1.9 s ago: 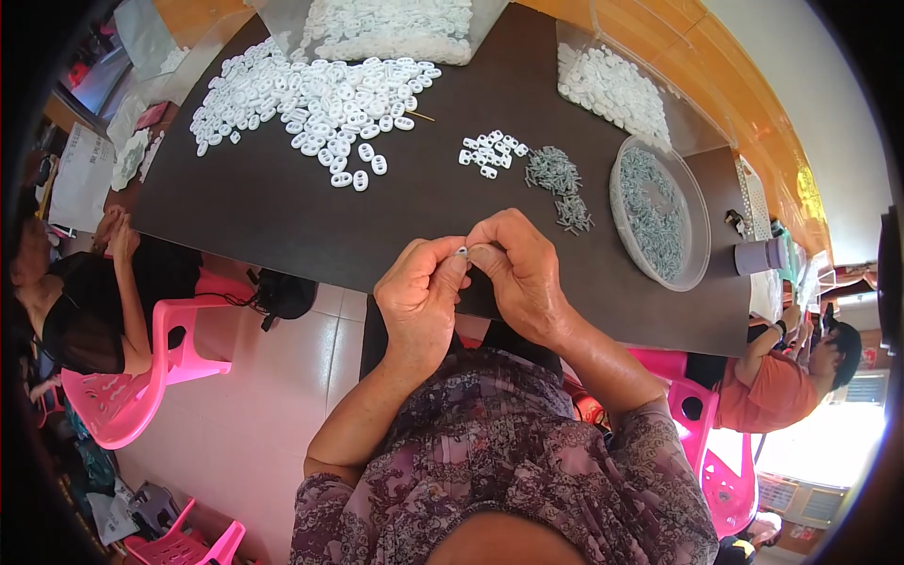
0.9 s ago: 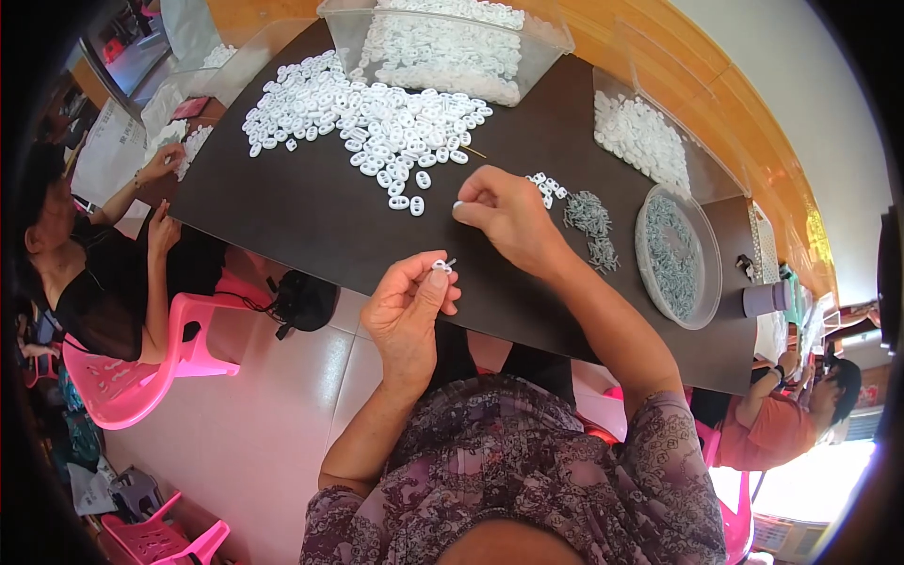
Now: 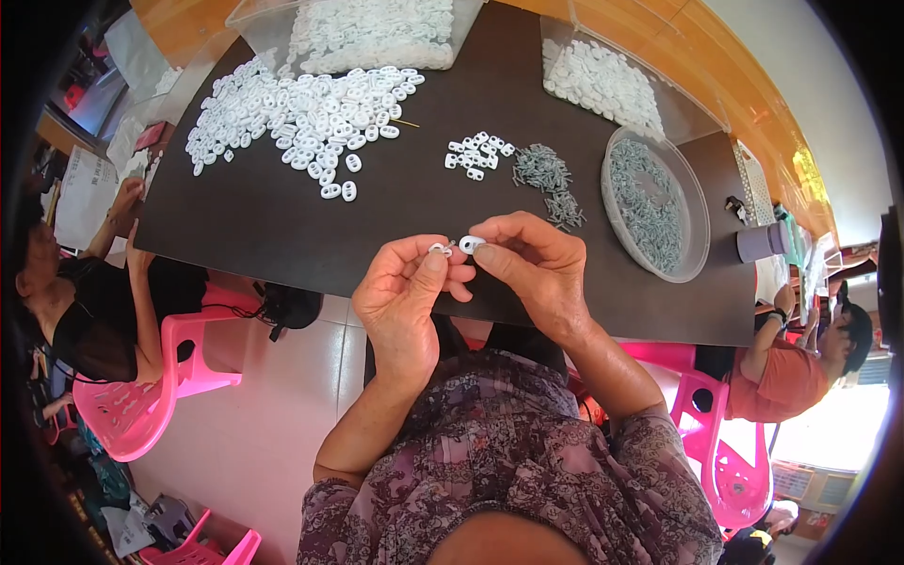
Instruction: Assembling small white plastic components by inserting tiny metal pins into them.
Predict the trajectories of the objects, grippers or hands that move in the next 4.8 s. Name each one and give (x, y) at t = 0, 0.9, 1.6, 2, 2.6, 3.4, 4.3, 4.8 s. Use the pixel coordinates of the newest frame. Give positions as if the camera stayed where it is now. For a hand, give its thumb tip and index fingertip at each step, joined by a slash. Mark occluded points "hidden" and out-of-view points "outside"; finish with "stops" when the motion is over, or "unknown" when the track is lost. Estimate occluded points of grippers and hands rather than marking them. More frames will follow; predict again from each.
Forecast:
small white plastic insert: (441, 250) (455, 259) (454, 258) (456, 258) (457, 258) (451, 255) (460, 260) (461, 262)
left hand: (436, 250)/(442, 240) (455, 260)/(457, 244) (458, 262)/(454, 237) (459, 264)/(452, 230) (459, 264)/(451, 230) (453, 258)/(447, 226) (448, 256)/(451, 230) (446, 261)/(448, 230)
right hand: (484, 248)/(480, 230) (485, 237)/(482, 225) (485, 247)/(480, 231) (484, 247)/(478, 231) (482, 251)/(477, 235) (471, 262)/(467, 238) (471, 266)/(471, 234) (470, 272)/(466, 241)

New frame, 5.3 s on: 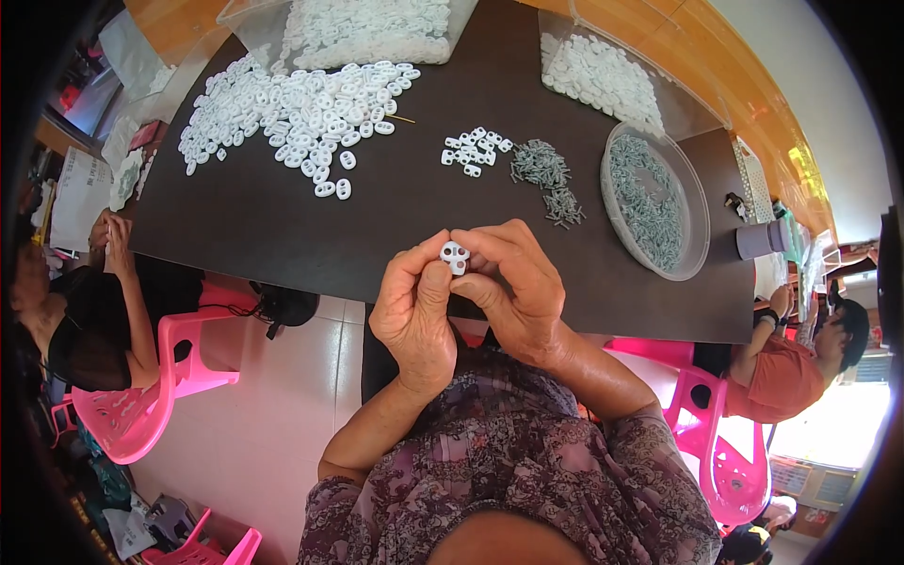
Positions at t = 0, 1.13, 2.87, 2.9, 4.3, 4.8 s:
white oval two-hole shell: (455, 253) (451, 263) (567, 217) (581, 206) hidden hidden
left hand: (438, 268)/(438, 240) (437, 276)/(437, 246) (481, 258)/(482, 229) (478, 256)/(478, 230) (481, 258)/(483, 238) (478, 229)/(473, 212)
right hand: (464, 274)/(465, 239) (458, 280)/(462, 247) (569, 225)/(582, 210) (582, 215)/(595, 201) (510, 162)/(514, 151) (492, 222)/(488, 214)

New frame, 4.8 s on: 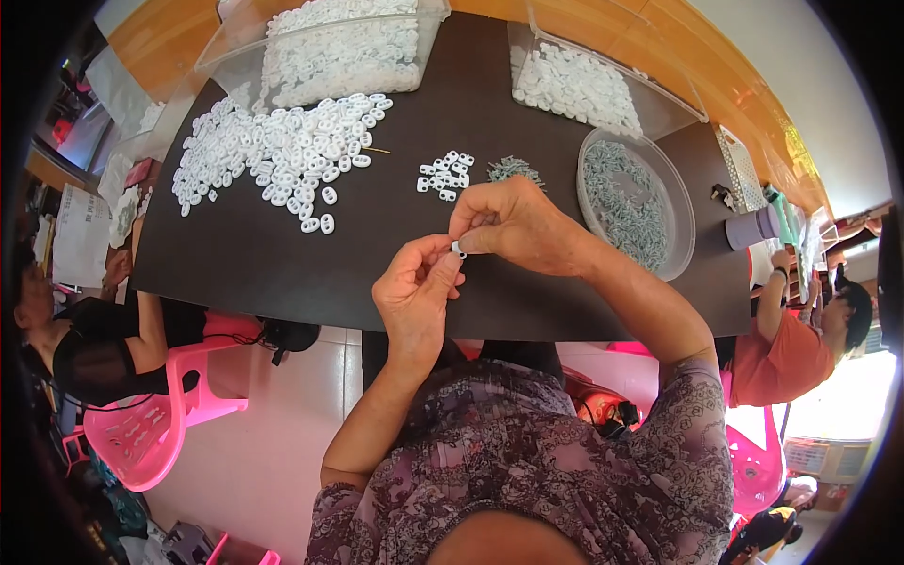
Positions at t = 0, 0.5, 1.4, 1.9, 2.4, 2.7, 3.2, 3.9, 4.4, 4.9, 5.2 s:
small white plastic insert: (458, 249) (446, 250) (433, 261) (433, 262) (434, 259) (439, 264) (439, 267) (440, 269) (433, 267) stops
tiny grey metal pin: hidden hidden hidden hidden (466, 244) (452, 262) (450, 268) (449, 271) (443, 267) stops
left hand: (456, 253)/(451, 236) (447, 251)/(448, 247) (416, 253)/(430, 255) (418, 254)/(430, 254) (431, 256)/(435, 254) (438, 263)/(442, 262) (439, 268)/(443, 268) (441, 269)/(444, 269) (431, 267)/(437, 267) stops
right hand: (469, 244)/(465, 237) (456, 254)/(457, 247) (513, 203)/(505, 207) (502, 214)/(500, 215) (482, 245)/(485, 236) (469, 259)/(466, 245) (464, 266)/(463, 252) (457, 268)/(458, 255) (451, 268)/(451, 255) stops

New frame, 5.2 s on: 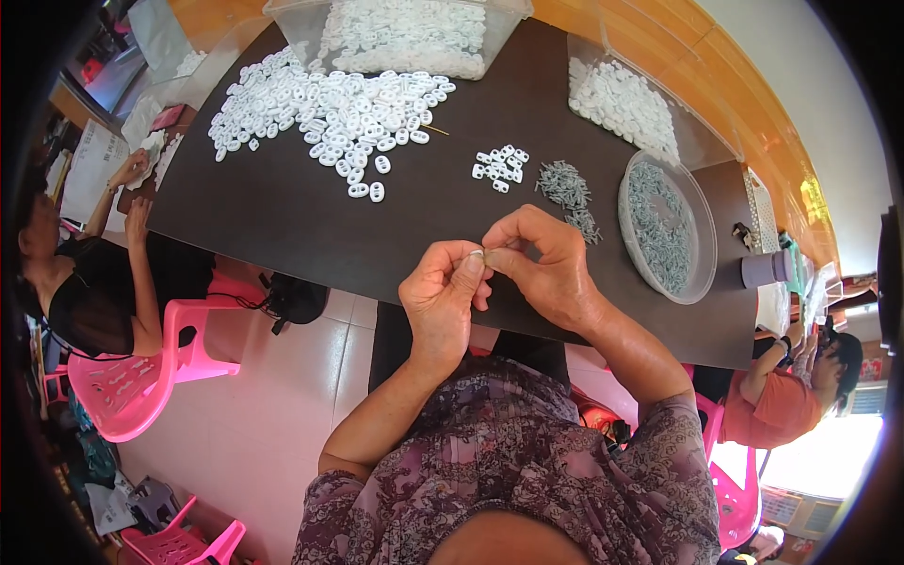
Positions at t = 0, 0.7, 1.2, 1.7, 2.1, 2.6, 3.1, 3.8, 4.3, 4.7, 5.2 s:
white oval two-hole shell: (376, 191) (376, 191) (379, 191) (425, 217) (467, 235) (484, 239) (476, 239) (473, 243) (465, 252) (466, 252) (475, 251)
small white plastic insert: (477, 254) (459, 251) (388, 267) (394, 258) (439, 254) (460, 257) (460, 259) (461, 261) (456, 262) (464, 263) (474, 264)
tiny grey metal pin: (486, 253) (472, 249) (399, 263) (406, 254) (452, 251) (470, 250) (466, 251) (467, 255) hidden hidden hidden
left hand: (477, 254)/(483, 253) (453, 254)/(458, 249) (381, 271)/(387, 263) (387, 260)/(394, 256) (433, 255)/(439, 249) (453, 260)/(455, 243) (459, 264)/(458, 243) (461, 267)/(460, 245) (460, 267)/(453, 237) (457, 259)/(459, 233) (460, 258)/(466, 237)
right hand: (492, 252)/(496, 245) (482, 218)/(483, 214) (389, 203)/(384, 186) (433, 227)/(423, 213) (476, 243)/(467, 216) (492, 244)/(490, 229) (488, 242)/(487, 228) (484, 246)/(484, 233) (480, 253)/(478, 244) (477, 267)/(477, 243) (482, 267)/(486, 243)

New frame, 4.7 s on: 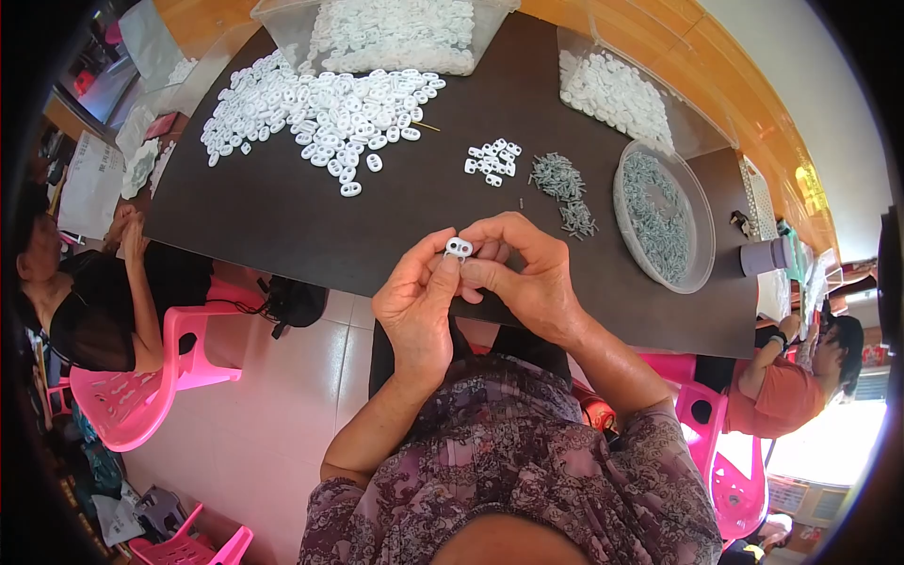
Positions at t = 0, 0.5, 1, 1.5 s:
white oval two-hole shell: (459, 247) (469, 246) (477, 248) (479, 252)
small white plastic insert: (458, 258) (468, 259) (472, 262) (474, 266)

